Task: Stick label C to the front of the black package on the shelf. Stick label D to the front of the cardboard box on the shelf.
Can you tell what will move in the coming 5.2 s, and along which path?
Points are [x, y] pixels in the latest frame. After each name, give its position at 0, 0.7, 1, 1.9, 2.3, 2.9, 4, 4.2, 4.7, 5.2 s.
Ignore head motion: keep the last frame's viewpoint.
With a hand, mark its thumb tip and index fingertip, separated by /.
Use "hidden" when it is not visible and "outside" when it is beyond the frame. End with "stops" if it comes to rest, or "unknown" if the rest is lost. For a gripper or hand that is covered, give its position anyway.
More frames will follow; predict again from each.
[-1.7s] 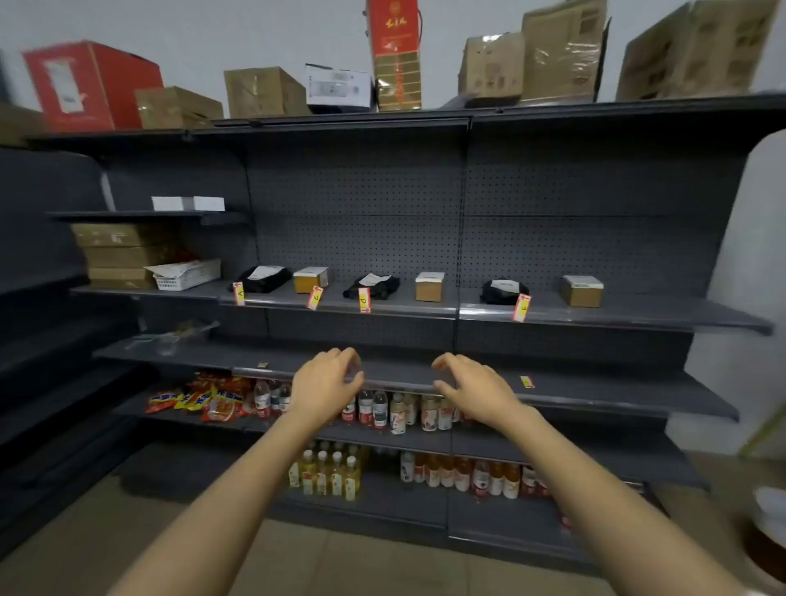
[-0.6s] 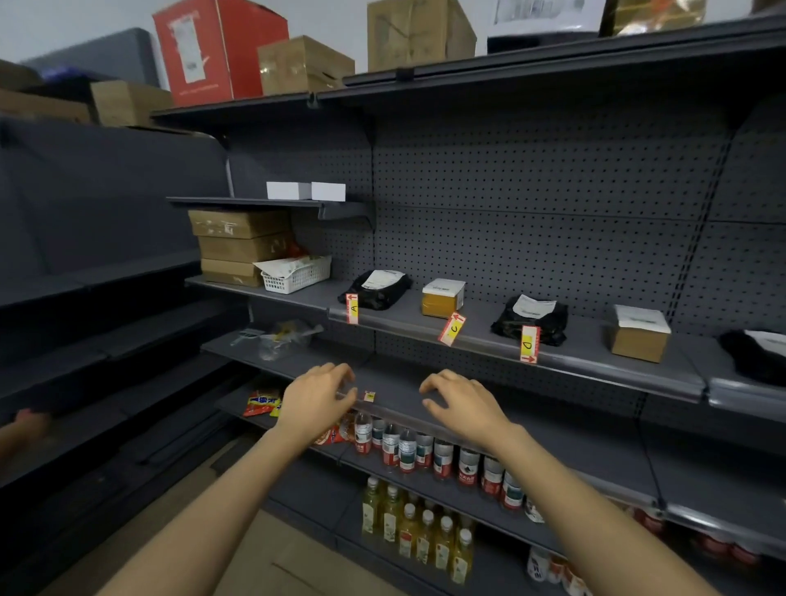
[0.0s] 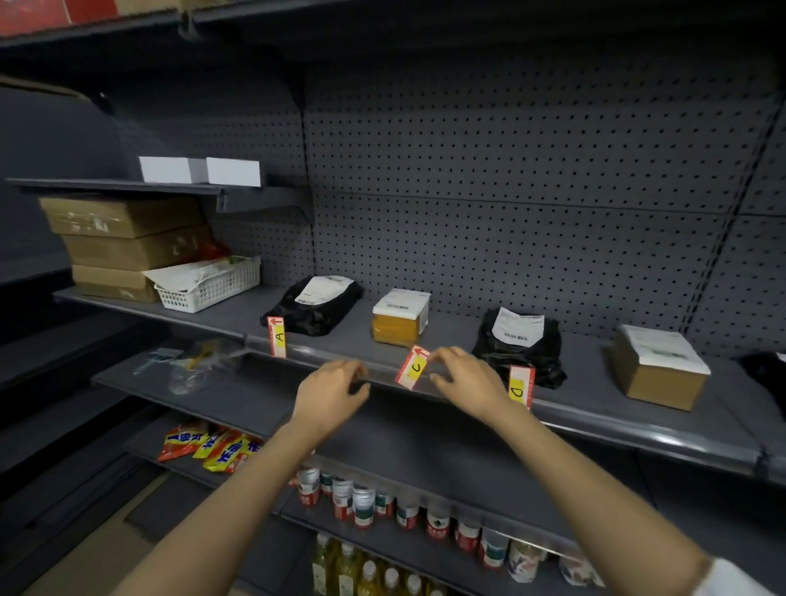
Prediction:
red and yellow label C: [413, 366] [430, 353] [502, 355] [493, 377] [497, 385] stops
red and yellow label D: [521, 387] [521, 387] [521, 387] [521, 387] [517, 393] [663, 420] [673, 427] stops
left hand: [368, 383]/[364, 376] [404, 364]/[406, 352] [456, 388]/[462, 372] [472, 409]/[475, 401] [473, 403]/[477, 393] [569, 433]/[571, 424] [337, 430]/[334, 418] [279, 452]/[274, 444] [249, 443]/[249, 433] [248, 447]/[254, 431]
right hand: [430, 374]/[429, 357] [442, 337]/[444, 336] [520, 340]/[522, 338] [507, 358]/[509, 356] [522, 376]/[522, 361] [690, 410]/[684, 407] [382, 385]/[375, 372] [330, 414]/[324, 404] [306, 443]/[310, 435] [308, 445]/[304, 439]

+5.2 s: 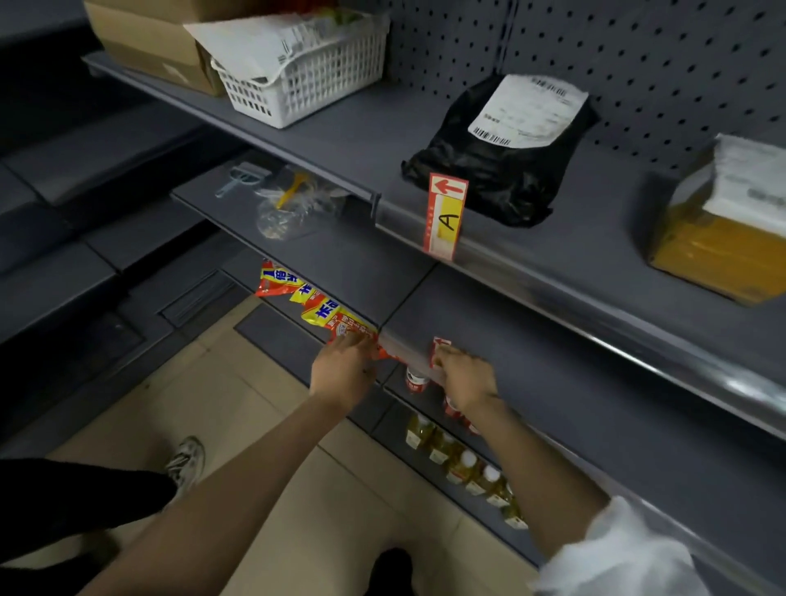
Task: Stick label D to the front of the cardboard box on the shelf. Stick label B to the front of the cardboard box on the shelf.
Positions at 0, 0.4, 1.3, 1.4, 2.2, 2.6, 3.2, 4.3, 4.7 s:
red and yellow label B: [438, 351] [419, 337] [730, 303] [744, 298] [723, 310] [674, 328] [640, 310] stops
left hand: [370, 367]/[377, 344] [372, 331]/[375, 318] [774, 330]/outside [739, 349]/[750, 322] [632, 380]/[659, 357] [654, 374]/[676, 351] outside unknown
right hand: [446, 370]/[439, 358] [418, 325]/[412, 319] outside outside outside [783, 352]/outside outside unknown

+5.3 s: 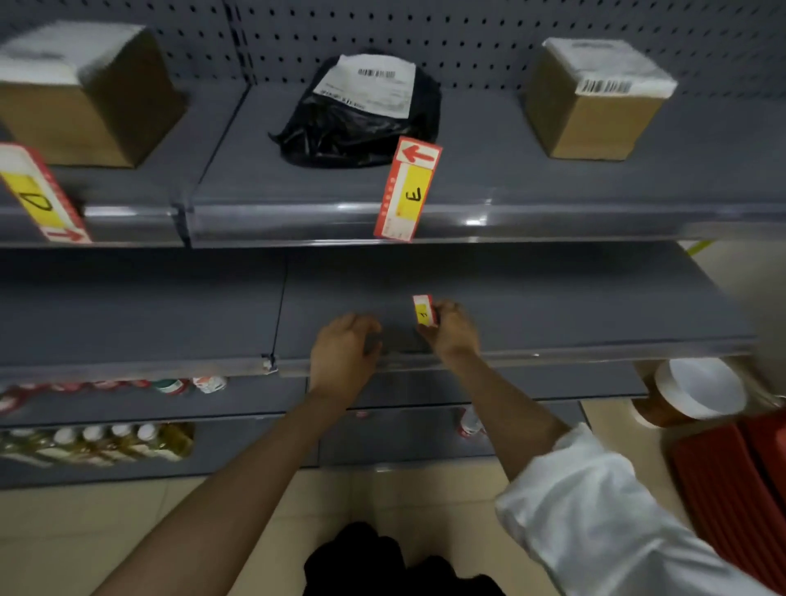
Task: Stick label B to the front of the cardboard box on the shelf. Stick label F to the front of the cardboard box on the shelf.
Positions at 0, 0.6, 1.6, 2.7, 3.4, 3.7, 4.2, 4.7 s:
red and yellow label F: [425, 311] [412, 323] [773, 182] [736, 202] hidden hidden hidden hidden
left hand: [374, 349]/[375, 335] [385, 334]/[388, 322] [612, 245]/[626, 215] [389, 228]/[378, 214] unknown
right hand: [416, 329]/[434, 310] [429, 324]/[423, 324] outside [491, 198]/[468, 184] unknown

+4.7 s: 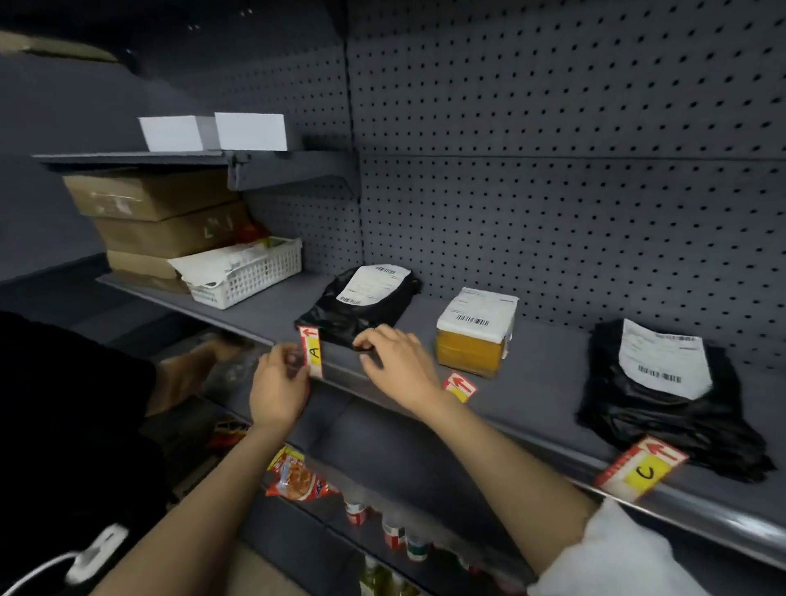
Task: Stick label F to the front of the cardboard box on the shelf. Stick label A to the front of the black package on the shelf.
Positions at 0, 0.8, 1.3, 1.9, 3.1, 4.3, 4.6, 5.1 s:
red and yellow label A: [312, 351] [332, 359] [329, 362] [323, 371] [316, 370] stops
red and yellow label B: [458, 390] [458, 390] [458, 390] [458, 390] [455, 417] [430, 411] stops
red and yellow label C: [640, 471] [640, 471] [640, 471] [640, 471] [640, 471] [649, 470] [651, 470] [664, 486]
left hand: [310, 369]/[301, 354] [304, 348]/[306, 349] [309, 356]/[313, 350] [289, 357]/[293, 358] [406, 411]/[415, 394] [495, 428]/[502, 406] [590, 469]/[594, 445] [618, 511]/[625, 468]
right hand: [362, 353]/[356, 342] [319, 336]/[321, 333] [327, 358]/[328, 349] [332, 370]/[331, 363] [471, 416]/[471, 414] [606, 447]/[602, 418] [699, 476]/[695, 457] [744, 504]/[739, 496]

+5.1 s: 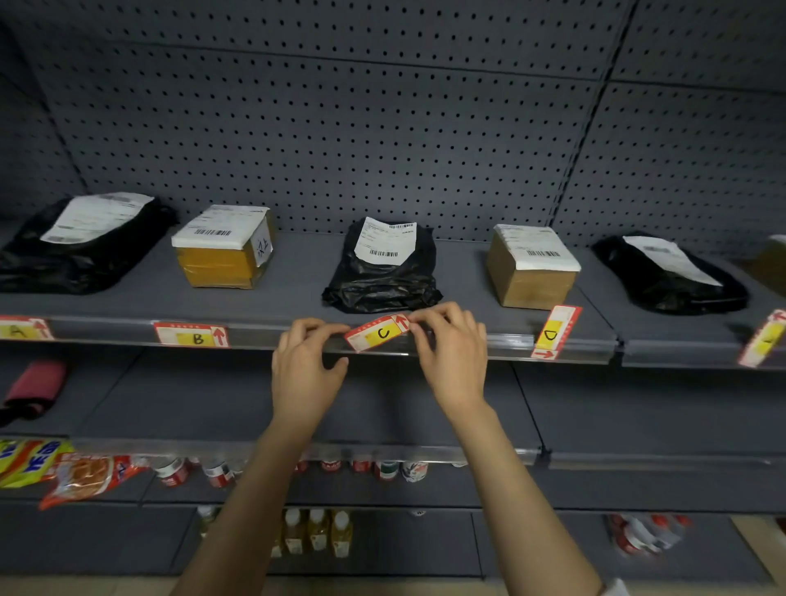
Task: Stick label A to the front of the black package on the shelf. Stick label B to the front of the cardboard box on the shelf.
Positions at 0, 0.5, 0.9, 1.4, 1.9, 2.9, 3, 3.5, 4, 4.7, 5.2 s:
red and yellow label D: [555, 333] [555, 333] [555, 333] [555, 333] [554, 330] [537, 354] [545, 354] [533, 353] stops
red and yellow label E: [763, 339] [763, 339] [763, 339] [763, 339] [763, 339] [763, 339] [763, 339] [775, 337] [760, 339] [711, 344] [714, 356]
left hand: [345, 360]/[345, 326] [345, 354]/[351, 324] [345, 357]/[349, 329] [363, 345]/[367, 316] [471, 346]/[481, 319] [534, 350]/[538, 340] [542, 347]/[544, 333] [685, 358]/[692, 343] [764, 341]/[764, 331] [703, 333]/[710, 326] [696, 356]/[719, 348]
right hand: [415, 325]/[414, 321] [417, 332]/[410, 316] [418, 340]/[416, 335] [443, 338]/[441, 320] [559, 338]/[576, 313] [571, 349]/[564, 339] [589, 352]/[581, 337] [763, 359]/[775, 334] [783, 339]/outside [746, 331]/[744, 330] [748, 350]/[749, 342]

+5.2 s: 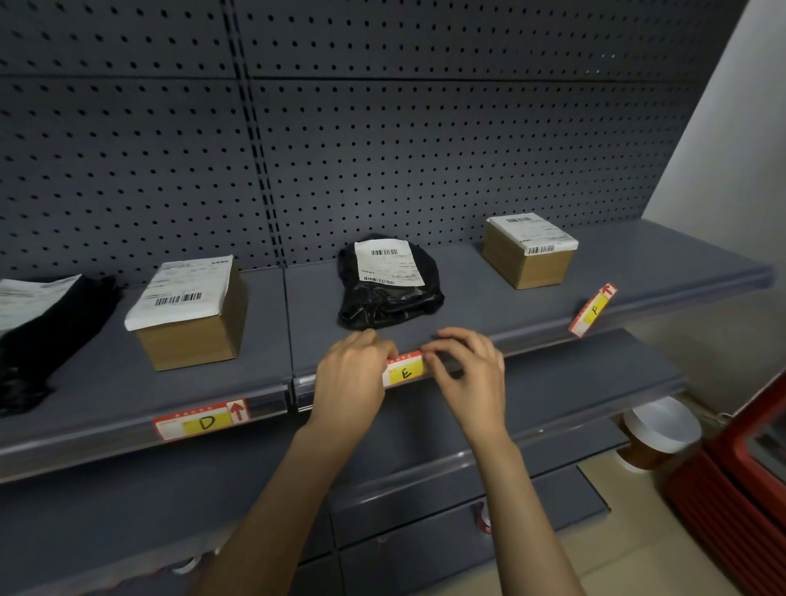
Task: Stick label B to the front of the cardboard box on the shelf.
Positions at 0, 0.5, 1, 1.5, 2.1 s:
red and yellow label F: [592, 310] [592, 310] [587, 310] [574, 315] [573, 327]
left hand: [375, 377]/[390, 365] [494, 347]/[497, 335] [594, 320]/[586, 298] [576, 328]/[578, 317] [570, 328]/[570, 317]
right hand: [425, 357]/[424, 348] [547, 331]/[545, 320] [635, 310]/[633, 297] [614, 300]/[599, 297] [610, 316]/[610, 310]

